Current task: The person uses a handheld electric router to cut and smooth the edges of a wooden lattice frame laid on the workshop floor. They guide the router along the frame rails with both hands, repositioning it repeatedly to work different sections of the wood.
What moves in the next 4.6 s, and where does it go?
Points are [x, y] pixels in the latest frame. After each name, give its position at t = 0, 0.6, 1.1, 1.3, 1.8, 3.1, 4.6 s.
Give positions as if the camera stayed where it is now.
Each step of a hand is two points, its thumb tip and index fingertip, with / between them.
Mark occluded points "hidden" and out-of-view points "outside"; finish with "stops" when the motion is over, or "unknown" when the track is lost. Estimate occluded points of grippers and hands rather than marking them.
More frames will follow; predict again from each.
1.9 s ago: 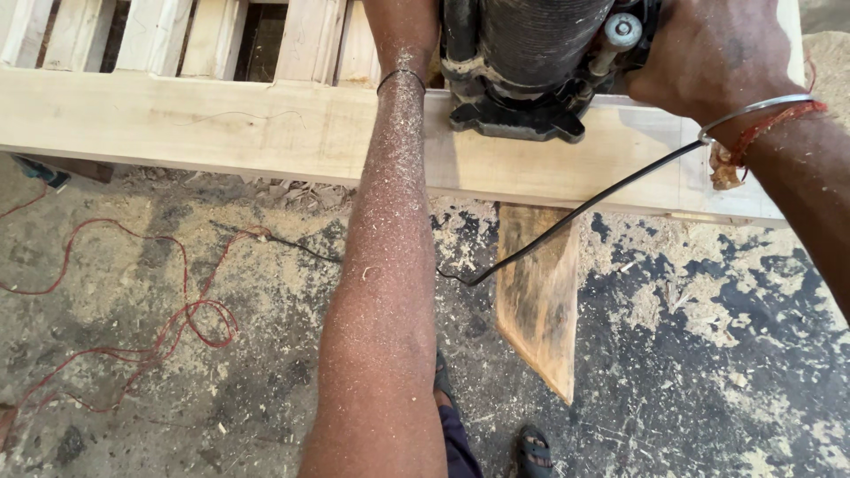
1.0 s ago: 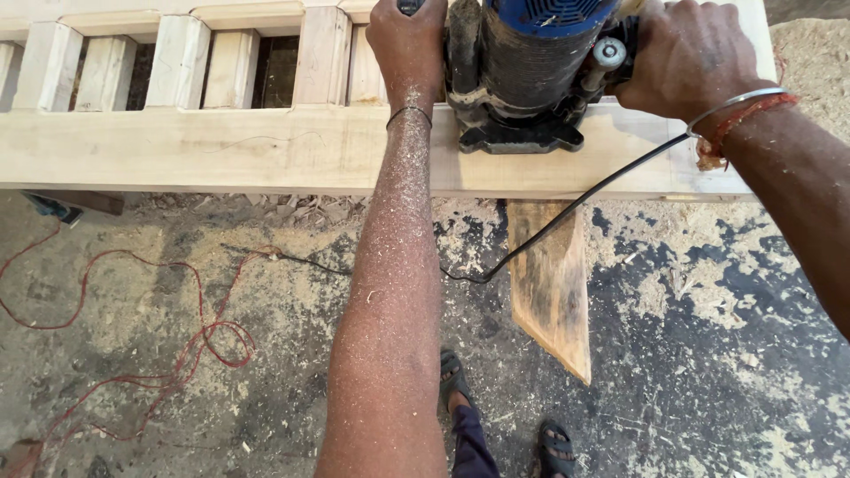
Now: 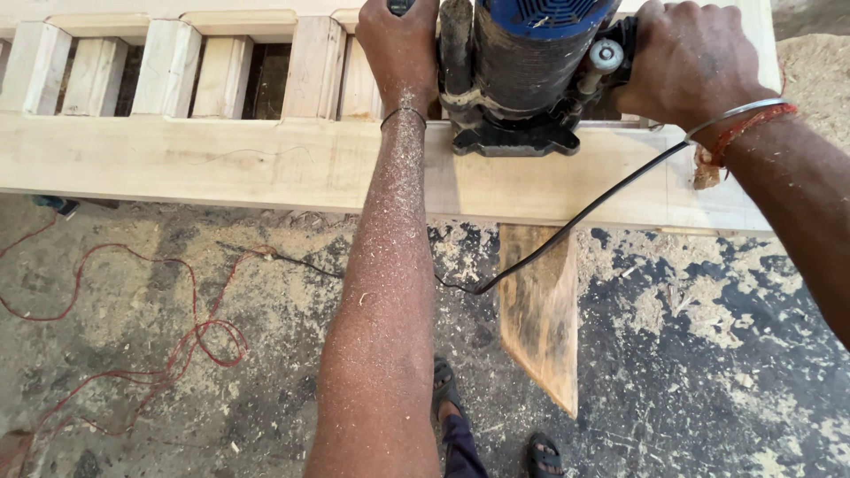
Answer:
blue and black electric router: [530, 60] [530, 39] [528, 21] [526, 17] outside outside outside
left hand: outside/[422, 0] outside outside outside outside outside outside
right hand: [616, 89]/[655, 47] [619, 70]/[650, 26] [620, 51]/[647, 12] [619, 45]/[647, 7] [620, 28]/outside outside [633, 4]/outside

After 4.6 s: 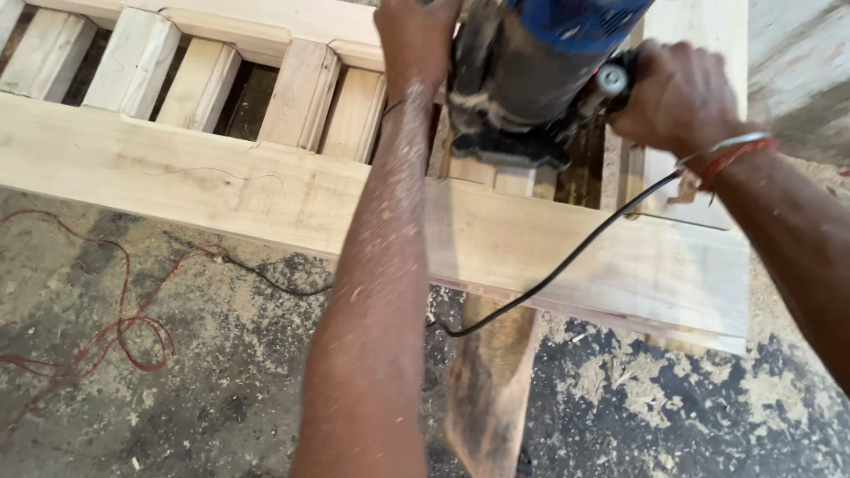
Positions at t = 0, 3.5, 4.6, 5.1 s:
blue and black electric router: [538, 66] outside outside outside
right hand: [625, 102]/[643, 84] [625, 46]/[619, 24] [657, 46]/[653, 26] [662, 47]/[659, 28]

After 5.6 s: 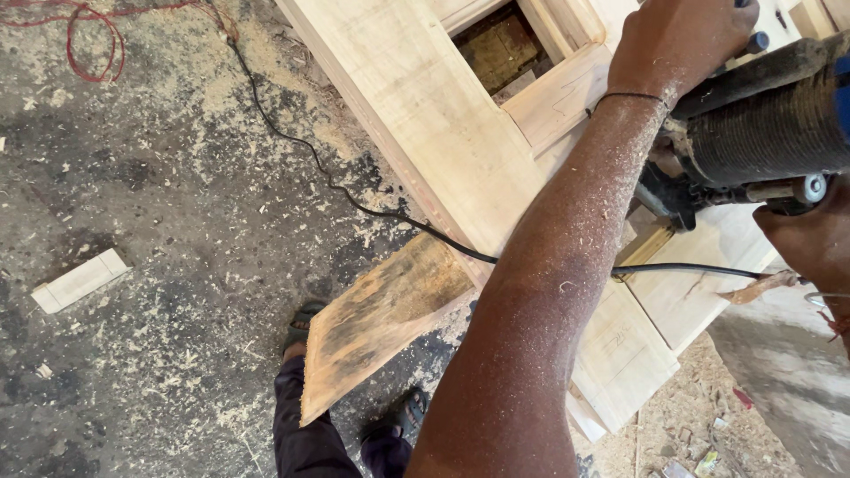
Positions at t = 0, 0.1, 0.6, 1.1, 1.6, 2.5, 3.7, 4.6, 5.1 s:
blue and black electric router: [764, 129] [764, 132] [767, 143] [771, 155] [772, 160] [777, 172] [790, 174] [774, 177] [763, 179]
left hand: outside outside [770, 10]/[748, 18] [774, 29]/[741, 27] [779, 32]/[744, 21] [787, 44]/[754, 21] [793, 44]/[760, 46] [765, 57]/[750, 23] [759, 64]/[745, 10]
right hand: [747, 203]/[760, 187] [748, 206]/[761, 190] [752, 216]/[766, 202] [766, 233]/[783, 216] [765, 239]/[779, 222] [769, 243]/[787, 240] [775, 252]/[805, 238] [760, 257]/[788, 243] [752, 257]/[777, 244]

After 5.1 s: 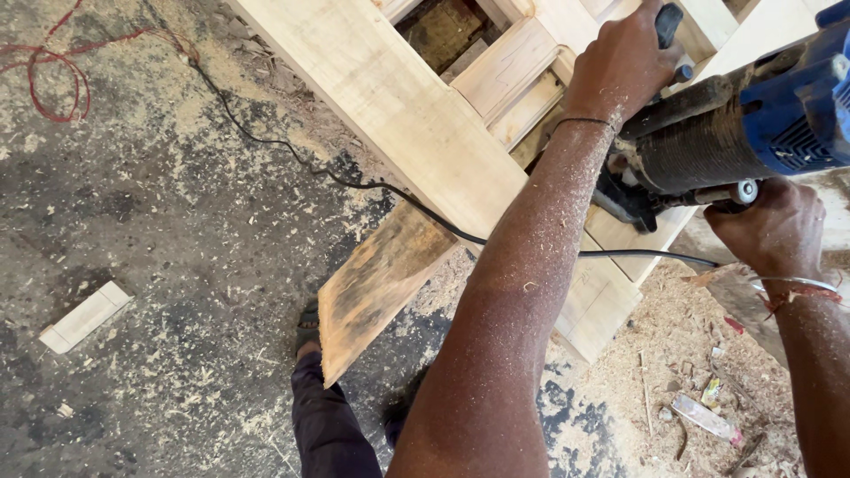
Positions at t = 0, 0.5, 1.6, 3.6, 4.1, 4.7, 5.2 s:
blue and black electric router: [711, 135] [701, 141] [708, 135] [703, 92] [651, 42] [640, 22] [613, 7]
left hand: [691, 33]/outside [681, 40]/outside [680, 37]/[657, 13] outside/[662, 10] unknown
right hand: [713, 207]/[734, 191] [703, 211]/[728, 197] [715, 200]/[736, 194] [711, 149]/[729, 127] [671, 97]/[695, 75] [662, 81]/[680, 60] [649, 79]/[675, 48]

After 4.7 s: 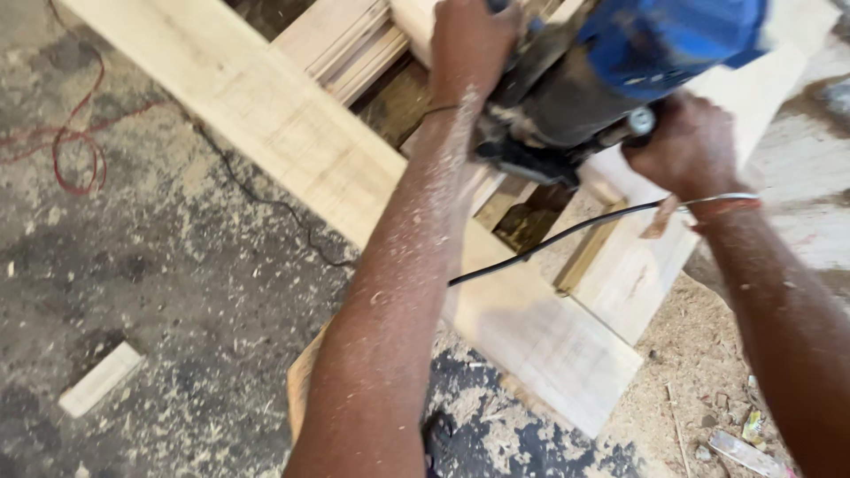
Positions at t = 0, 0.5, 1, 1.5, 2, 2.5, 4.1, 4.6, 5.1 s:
blue and black electric router: [598, 82] [567, 71] [567, 109] [652, 80] [700, 84] [693, 102] [727, 102] [712, 96] [716, 103]
left hand: outside [489, 3]/[479, 3] [501, 16]/[488, 13] outside outside [648, 5]/[635, 6] [682, 12]/[656, 17] [669, 4]/[653, 5] [674, 8]/[657, 8]
right hand: [631, 133]/[648, 112] [616, 133]/[639, 101] [614, 147]/[618, 147] [694, 153]/[693, 146] [725, 148]/[739, 129] [720, 148]/[715, 133] [737, 155]/[756, 136] [728, 154]/[739, 149] [725, 161]/[747, 148]

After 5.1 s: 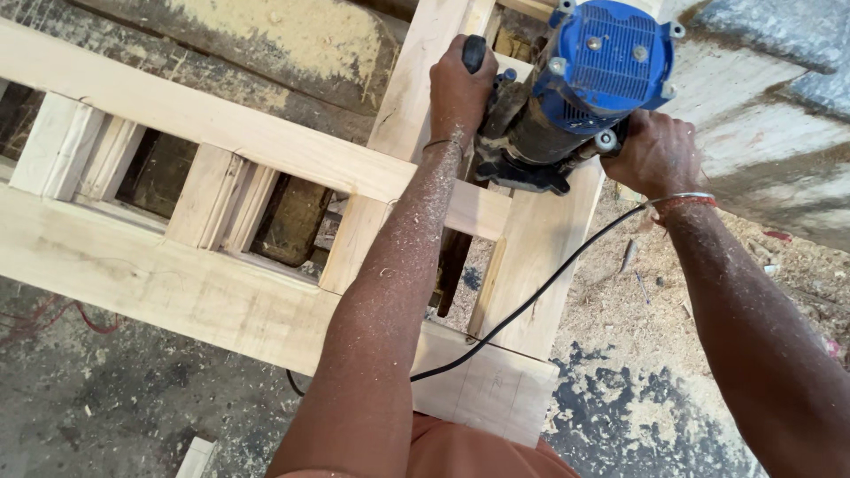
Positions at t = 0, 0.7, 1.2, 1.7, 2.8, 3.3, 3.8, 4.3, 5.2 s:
blue and black electric router: [568, 106] [582, 111] [583, 109] [588, 110] [587, 134] [587, 143] [583, 150] [578, 152] [581, 166]
left hand: [491, 48]/[479, 48] [501, 48]/[486, 43] [506, 55]/[487, 43] [504, 54]/[491, 46] [502, 78]/[493, 74] [502, 88]/[493, 88] [502, 94]/[492, 94] [500, 97]/[492, 98] [500, 104]/[492, 106]
right hand: [604, 146]/[619, 127] [613, 158]/[629, 130] [616, 150]/[624, 134] [616, 153]/[633, 140] [610, 177]/[627, 163] [613, 188]/[634, 180] [610, 198]/[628, 188] [609, 199]/[630, 188] [605, 207]/[618, 191]

